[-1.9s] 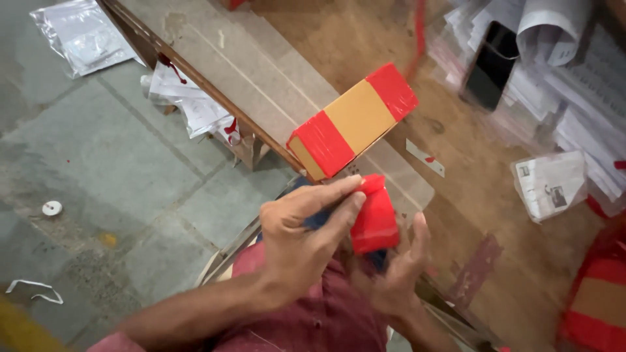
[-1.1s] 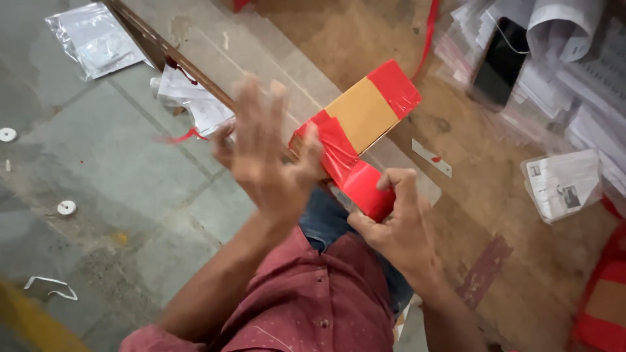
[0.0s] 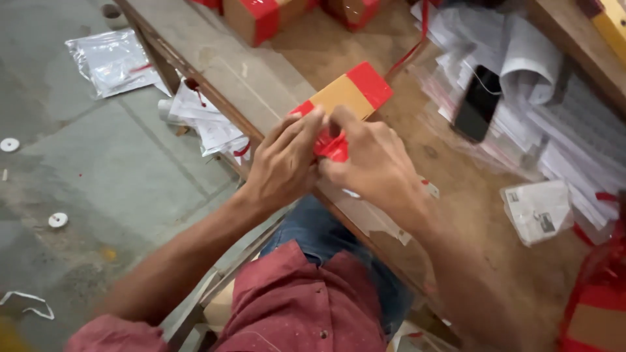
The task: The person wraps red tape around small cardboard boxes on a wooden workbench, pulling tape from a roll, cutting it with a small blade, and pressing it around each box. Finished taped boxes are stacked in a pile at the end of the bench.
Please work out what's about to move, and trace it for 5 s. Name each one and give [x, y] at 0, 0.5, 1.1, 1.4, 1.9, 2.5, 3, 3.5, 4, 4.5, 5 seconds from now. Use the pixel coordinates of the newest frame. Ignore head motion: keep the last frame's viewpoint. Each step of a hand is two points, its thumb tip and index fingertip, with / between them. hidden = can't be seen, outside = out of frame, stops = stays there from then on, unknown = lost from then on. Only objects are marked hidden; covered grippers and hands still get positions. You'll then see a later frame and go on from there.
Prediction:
small cardboard box with red tape bands: [338, 105] [326, 107] [332, 135] [338, 134] [359, 126] [375, 137] [375, 137] [375, 137] [362, 129] [360, 130] [356, 130]
red tape roll: [335, 149] [337, 148] [340, 191] [342, 200] [349, 203] [340, 205] [347, 211] [351, 215] [364, 207] [363, 212] [365, 214]
small metal cutter blade: [429, 188] [429, 188] [429, 188] [429, 188] [429, 188] [403, 226] [385, 252] [384, 110] [395, 138] [370, 156] [360, 159]
left hand: [315, 160]/[317, 111] [319, 167]/[305, 103] [333, 193]/[276, 122] [329, 189]/[322, 138] [323, 177]/[341, 139] [301, 179]/[301, 121] [347, 203]/[311, 140] [350, 204]/[313, 153] [351, 174]/[343, 137] [354, 176]/[336, 130] [353, 180]/[335, 132]
right hand: [328, 159]/[339, 130] [326, 145]/[348, 115] [346, 183]/[340, 142] [355, 205]/[343, 144] [348, 223]/[388, 153] [374, 263]/[414, 222] [396, 277]/[399, 266] [405, 122]/[408, 115] [410, 131]/[404, 128] [387, 152]/[384, 149] [373, 154]/[370, 151]

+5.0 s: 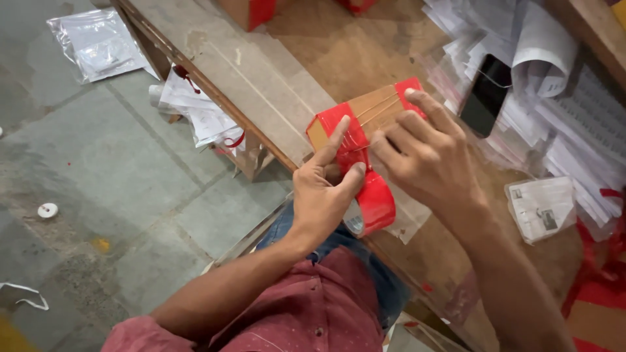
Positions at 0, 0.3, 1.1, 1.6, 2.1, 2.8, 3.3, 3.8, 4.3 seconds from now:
small cardboard box with red tape bands: [367, 115] [369, 115] [365, 105] [356, 104] [320, 23] [311, 5] [294, 22] stops
red tape roll: [371, 204] [373, 208] [348, 239] [336, 259] [331, 260] [326, 256] [345, 252] [386, 293] [397, 294]
small metal cutter blade: [366, 148] [376, 152] [401, 161] hidden hidden [418, 164] stops
left hand: [360, 168]/[344, 118] [361, 171]/[343, 117] [357, 227]/[349, 167] [346, 241]/[345, 187] [342, 243]/[339, 190] [334, 237]/[330, 185] [357, 236]/[357, 175] [411, 290]/[408, 203] [424, 321]/[405, 231]
right hand: [383, 142]/[381, 139] [374, 147]/[372, 143] [396, 151]/[411, 113] [338, 137]/[312, 89] [323, 62]/[323, 36] [272, 47]/[293, 9] [381, 172]/[374, 146] [413, 280]/[415, 267] [433, 268]/[441, 265]

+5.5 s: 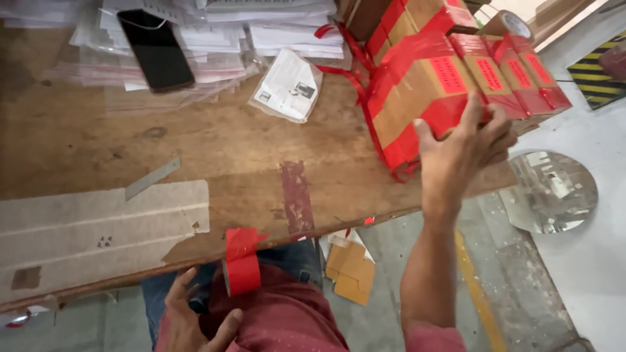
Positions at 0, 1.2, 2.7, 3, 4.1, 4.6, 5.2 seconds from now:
small metal cutter blade: [153, 178] hidden [185, 241] [192, 275] [137, 209] [131, 218] [134, 222]
red-taped cardboard box with trailing red strip: [421, 98] [185, 192] [114, 206] [120, 193] [116, 206] stops
left hand: [236, 312]/[186, 273] [150, 260]/[6, 234] [27, 203]/[55, 195] [88, 229]/[47, 197] [82, 289]/[100, 251] [86, 292]/[103, 253] [86, 292]/[104, 256]
right hand: [419, 127]/[476, 97] [208, 215]/[190, 190] [197, 282]/[179, 233] [199, 281]/[178, 259] [140, 214]/[108, 209] [140, 214]/[96, 221] [145, 208]/[105, 225]

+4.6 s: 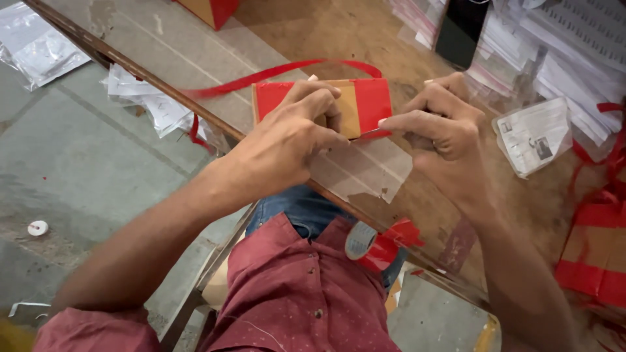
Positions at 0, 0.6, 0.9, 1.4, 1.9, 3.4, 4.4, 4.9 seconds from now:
small metal cutter blade: [372, 133] [367, 136] [363, 140] [370, 141] [382, 139] [401, 137] [399, 174] [432, 144]
red-taped cardboard box with trailing red strip: [324, 110] [323, 112] [321, 113] [323, 115] [318, 116] [337, 123] [337, 127] [350, 107]
left hand: [311, 159]/[348, 143] [311, 159]/[347, 146] [310, 157]/[346, 148] [312, 162]/[346, 148] [314, 162]/[345, 152] [321, 206]/[358, 103] [330, 211]/[363, 112] [309, 180]/[364, 154]
right hand: [397, 138]/[383, 120] [400, 136]/[377, 127] [385, 149]/[366, 133] [396, 154]/[378, 142] [408, 150]/[390, 138] [405, 143]/[408, 125] [401, 185]/[397, 172] [440, 150]/[441, 142]

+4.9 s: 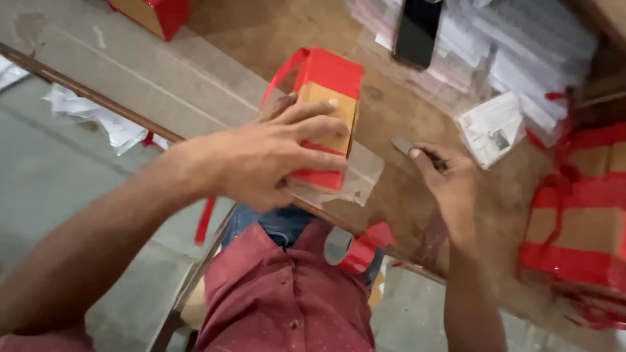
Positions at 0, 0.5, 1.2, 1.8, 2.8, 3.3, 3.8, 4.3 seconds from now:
small metal cutter blade: [409, 150] hidden hidden hidden [446, 162] stops
red-taped cardboard box with trailing red strip: [326, 119] [336, 122] [344, 157] [356, 152] [356, 146] [355, 160] [343, 159] [351, 161]
left hand: [290, 192]/[342, 164] [341, 154]/[317, 74] [319, 191]/[347, 128] [332, 172]/[362, 115] [340, 176]/[372, 130] [345, 152]/[361, 128] [307, 166]/[336, 119] [322, 156]/[362, 121]
right hand: [417, 155]/[418, 147] [371, 138]/[389, 79] [380, 188]/[399, 143] [371, 188]/[402, 146] [373, 183]/[396, 168] [367, 187]/[381, 174] [356, 189]/[399, 150] [346, 199]/[369, 150]

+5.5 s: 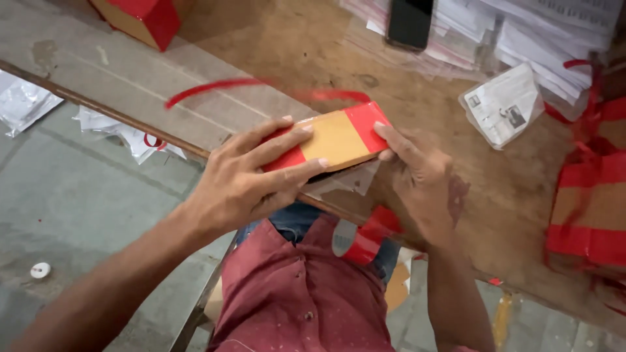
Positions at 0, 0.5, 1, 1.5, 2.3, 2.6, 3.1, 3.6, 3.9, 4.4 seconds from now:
red tape roll: [356, 242] [356, 242] [356, 242] [365, 232] [377, 267] [384, 253] [387, 194] [385, 184] [378, 181] [378, 182]
red-taped cardboard box with trailing red strip: [325, 145] [321, 139] [305, 122] [318, 139] [318, 139] [318, 139] [309, 151] [309, 145] [304, 145] [302, 141]
left hand: [298, 182]/[321, 163] [308, 191]/[316, 165] [298, 173]/[299, 153] [325, 199]/[331, 177] [386, 279]/[392, 213] [403, 284]/[388, 210] [417, 215]/[361, 174] [417, 202]/[362, 179] [412, 197]/[382, 186] [407, 198]/[367, 174]
right hand: [392, 153]/[381, 124] [364, 164]/[363, 130] [390, 181]/[405, 148] [382, 210]/[391, 191] [396, 253]/[394, 245] [416, 208]/[413, 202] [384, 128]/[364, 124] [370, 125]/[353, 123] [342, 116]/[332, 76] [331, 102]/[330, 91]

